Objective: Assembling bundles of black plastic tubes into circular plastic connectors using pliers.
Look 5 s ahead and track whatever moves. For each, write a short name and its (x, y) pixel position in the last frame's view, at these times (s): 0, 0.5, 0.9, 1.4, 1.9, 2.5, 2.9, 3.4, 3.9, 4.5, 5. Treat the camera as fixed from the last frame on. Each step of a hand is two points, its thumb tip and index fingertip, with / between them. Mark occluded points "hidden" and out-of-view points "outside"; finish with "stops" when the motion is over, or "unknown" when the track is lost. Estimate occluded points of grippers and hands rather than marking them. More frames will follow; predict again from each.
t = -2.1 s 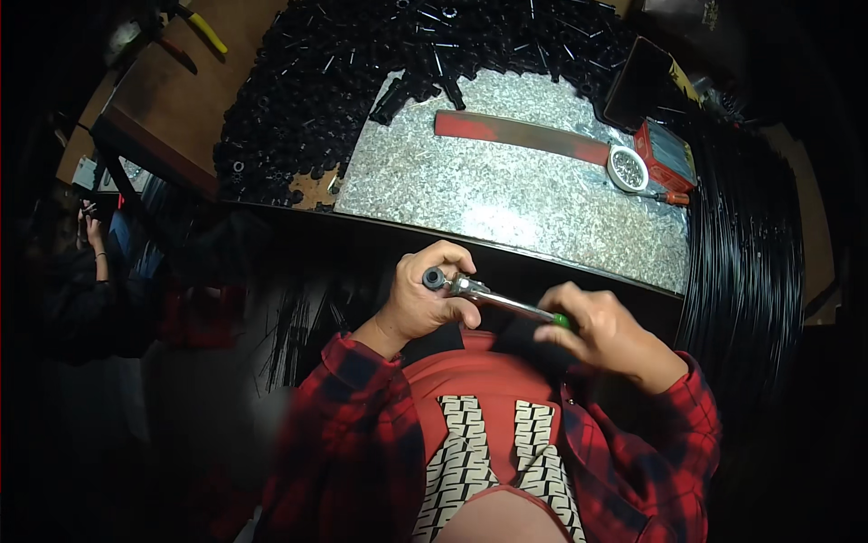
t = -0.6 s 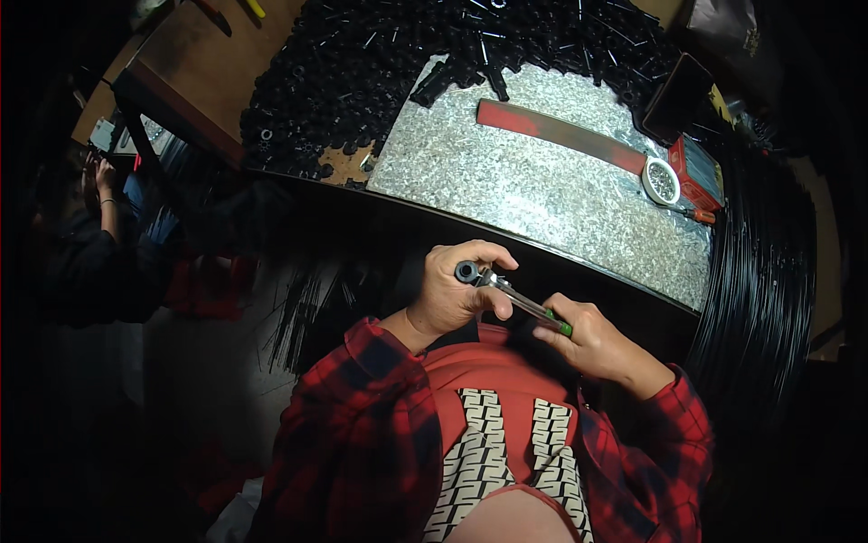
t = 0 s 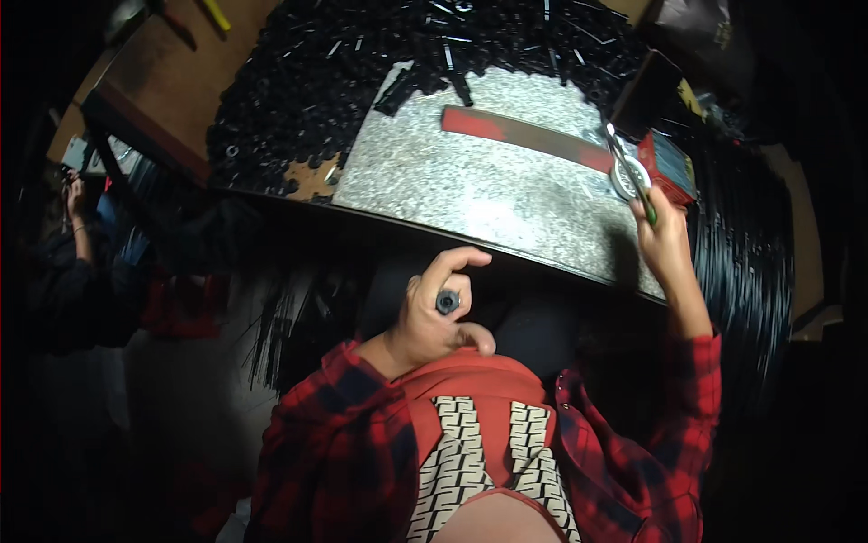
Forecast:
green-handled pliers: (631, 174) (630, 154) (671, 149) (590, 276) (591, 293) (557, 316) (536, 321) (495, 313) (498, 315) (496, 319) (497, 322)
black rod bundle with round connector: (448, 301) (493, 354) (476, 331) (455, 313) (468, 317) (458, 326) (463, 326) (396, 292) (425, 302) stops
left hand: (494, 362)/(480, 256) (517, 419)/(523, 307) (500, 398)/(492, 286) (489, 377)/(457, 255) (503, 382)/(476, 257) (501, 378)/(471, 260) (508, 379)/(481, 258) (454, 339)/(414, 222) (491, 343)/(448, 241) (492, 346)/(445, 238) (487, 339)/(452, 242)
right hand: (639, 205)/(644, 204) (647, 175)/(649, 170) (643, 185)/(643, 192) (468, 306)/(474, 299) (479, 312)/(481, 308) (481, 326)/(480, 316) (481, 328)/(485, 315) (534, 346)/(519, 285) (558, 322)/(531, 284) (556, 341)/(528, 290) (564, 340)/(533, 301)

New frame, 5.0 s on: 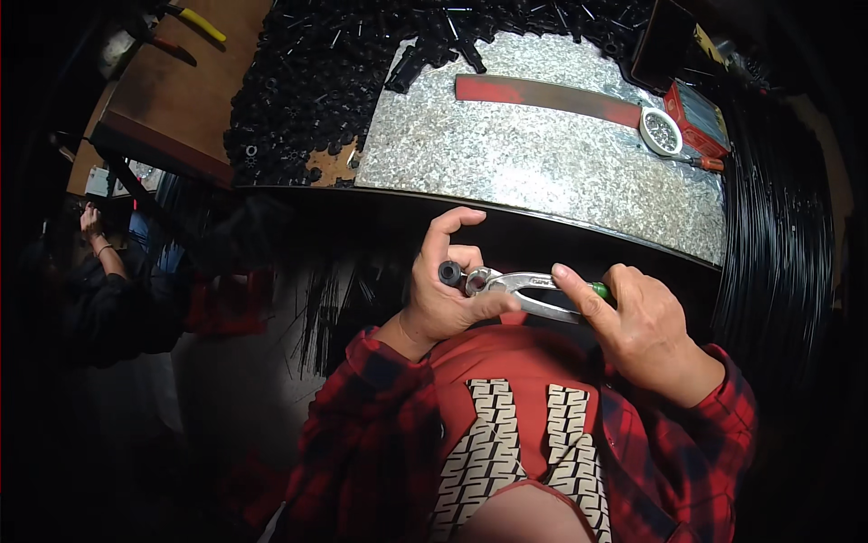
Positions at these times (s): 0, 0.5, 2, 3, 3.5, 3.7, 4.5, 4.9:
green-handled pliers: (534, 293) (534, 282) (606, 182) (636, 185) stops
black rod bundle with round connector: (450, 274) (284, 290) hidden hidden hidden hidden hidden hidden
bundle of thin black hinged rods: hidden hidden hidden hidden hidden (776, 225) (811, 194) hidden
left hand: (519, 310)/(475, 213) (225, 277)/(216, 196) (355, 260)/(358, 263) (378, 403)/(395, 390) (365, 390)/(379, 381) (396, 393)/(409, 384) (390, 354)/(404, 300) (432, 179)/(430, 146)
right hand: (600, 307)/(563, 267) (596, 316)/(562, 250) (612, 218)/(619, 167) (766, 239)/(776, 247) (775, 232)/(782, 236) (769, 228)/(779, 234) (807, 198)/(811, 205) unknown

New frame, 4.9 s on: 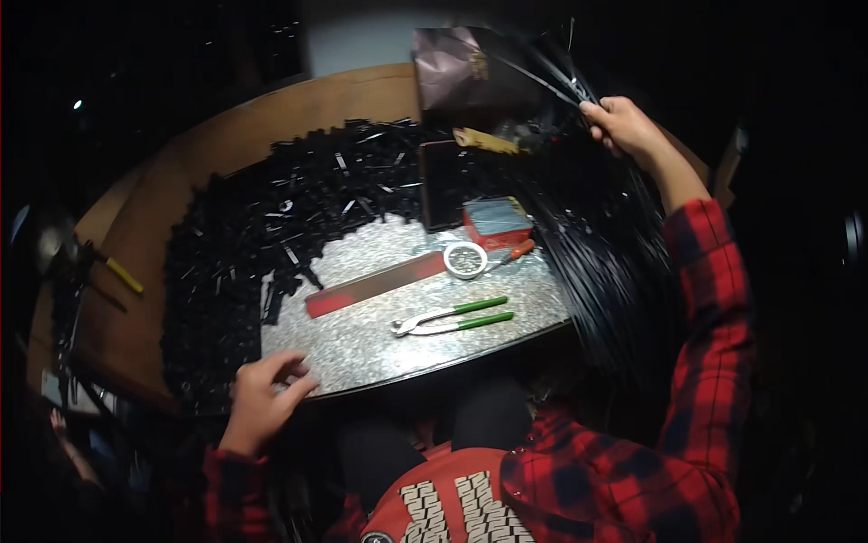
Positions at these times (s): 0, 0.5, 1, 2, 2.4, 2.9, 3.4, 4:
bundle of thin black hinged rods: (586, 109) (390, 227) (346, 285) (317, 321) (302, 321) (324, 275) (374, 363) (391, 354)
left hand: (310, 382)/(301, 360) (338, 333)/(282, 281) (348, 344)/(255, 283) (333, 310)/(324, 265) (288, 277)/(290, 265) (311, 215)/(316, 202) (385, 402)/(397, 354) (416, 390)/(405, 348)
right hand: (583, 103)/(593, 126) (426, 192)/(425, 234) (354, 294)/(354, 269) (316, 264)/(319, 314) (376, 374)/(369, 370) (393, 365)/(391, 367) (415, 402)/(411, 401) (463, 424)/(456, 409)

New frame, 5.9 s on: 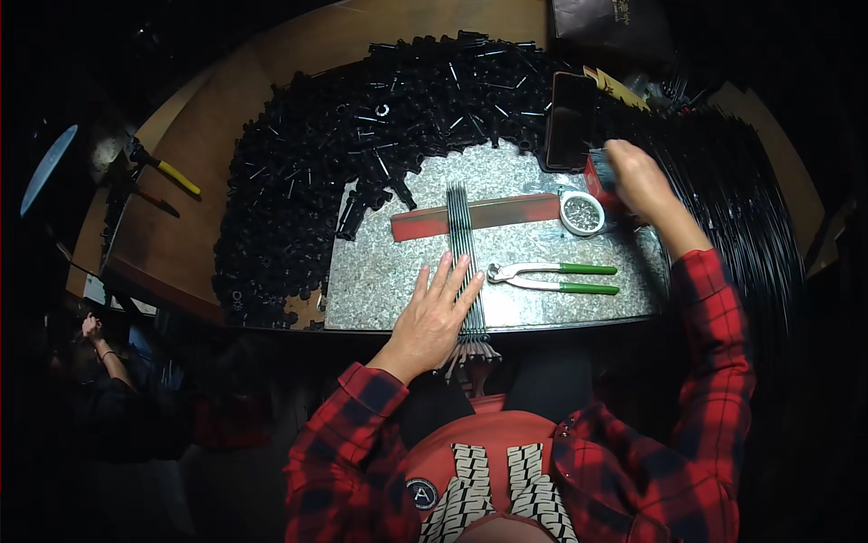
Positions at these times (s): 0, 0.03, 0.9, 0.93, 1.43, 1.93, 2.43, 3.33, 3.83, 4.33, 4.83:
left hand: (457, 313)/(478, 274) (458, 314)/(476, 275) (489, 342)/(477, 275) (489, 343)/(476, 276) (488, 346)/(473, 277) (451, 318)/(475, 273) (452, 322)/(476, 276) (489, 347)/(467, 272) (463, 334)/(483, 279) (473, 342)/(483, 276) (478, 341)/(484, 272)
right hand: (619, 169)/(611, 162) (604, 167)/(594, 159) (503, 195)/(486, 187) (502, 195)/(485, 186) (504, 186)/(502, 183) (505, 193)/(501, 188) (505, 192)/(495, 185) (492, 190)/(477, 183) (542, 169)/(533, 160) (640, 177)/(636, 178) (633, 168)/(632, 163)

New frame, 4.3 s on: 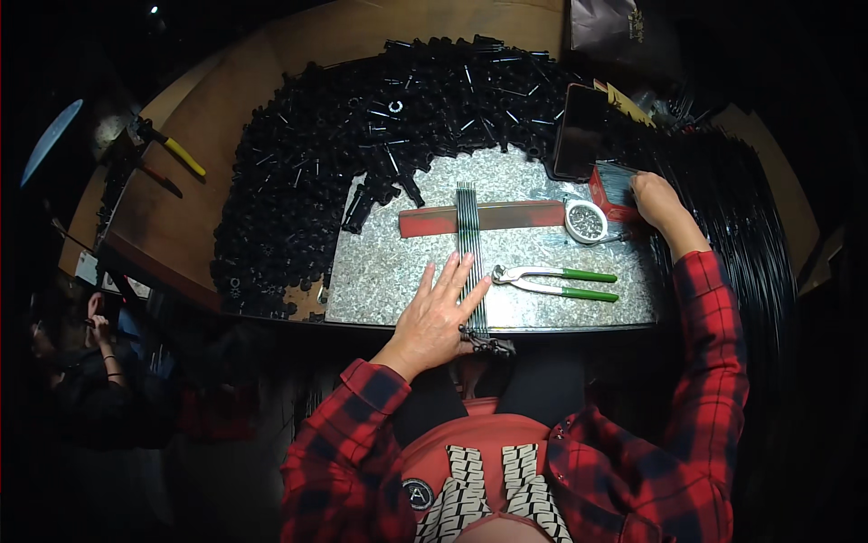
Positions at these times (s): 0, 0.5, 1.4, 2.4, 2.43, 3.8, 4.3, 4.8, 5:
bundle of thin black hinged rods: (472, 278) (472, 277) hidden (467, 280) (467, 280) (475, 295) (480, 303) (473, 307) (473, 306)
right hand: (642, 191)/(637, 191) (636, 182)/(635, 177) (510, 193)/(493, 183) (495, 191)/(475, 180) (496, 191)/(475, 180) (645, 181)/(648, 177) (580, 290)/(561, 274) (578, 292)/(551, 278) (577, 296)/(549, 282)

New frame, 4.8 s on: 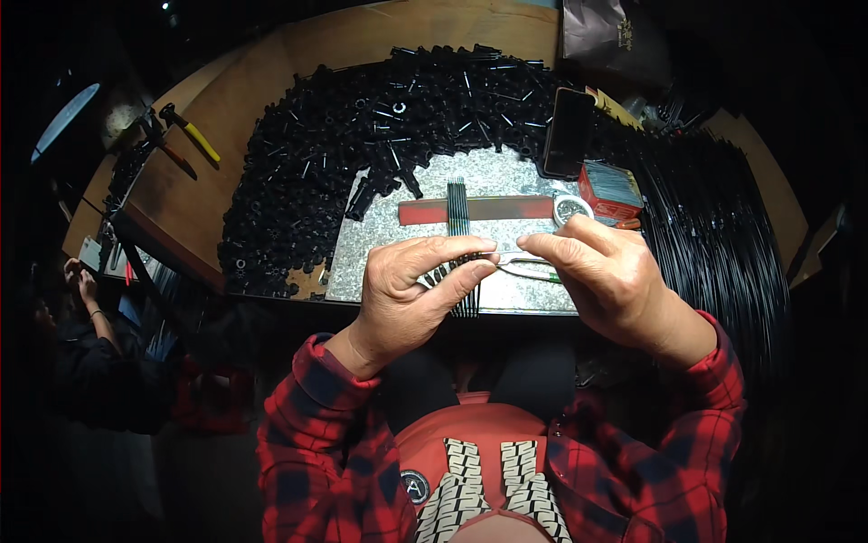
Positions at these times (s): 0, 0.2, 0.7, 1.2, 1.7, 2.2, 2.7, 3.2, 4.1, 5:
bundle of thin black hinged rods: (461, 265) (461, 264) (465, 261) (461, 262) (465, 272) (567, 214) (457, 280) (562, 234) (525, 289) (488, 280)
left hand: (483, 265)/(491, 245) (486, 267)/(494, 246) (518, 297)/(518, 267) (514, 307)/(515, 269) (465, 351)/(482, 281) (524, 284)/(528, 260) (386, 238)/(399, 243) (481, 331)/(492, 332) (516, 303)/(520, 252) (366, 171)/(347, 169)
right hand: (557, 256)/(529, 237) (556, 260)/(528, 240) (576, 273)/(553, 250) (544, 282)/(515, 244) (498, 291)/(490, 271) (712, 45)/(694, 15) (457, 330)/(439, 318) (572, 200)/(543, 223) (516, 311)/(486, 326) (476, 291)/(475, 301)

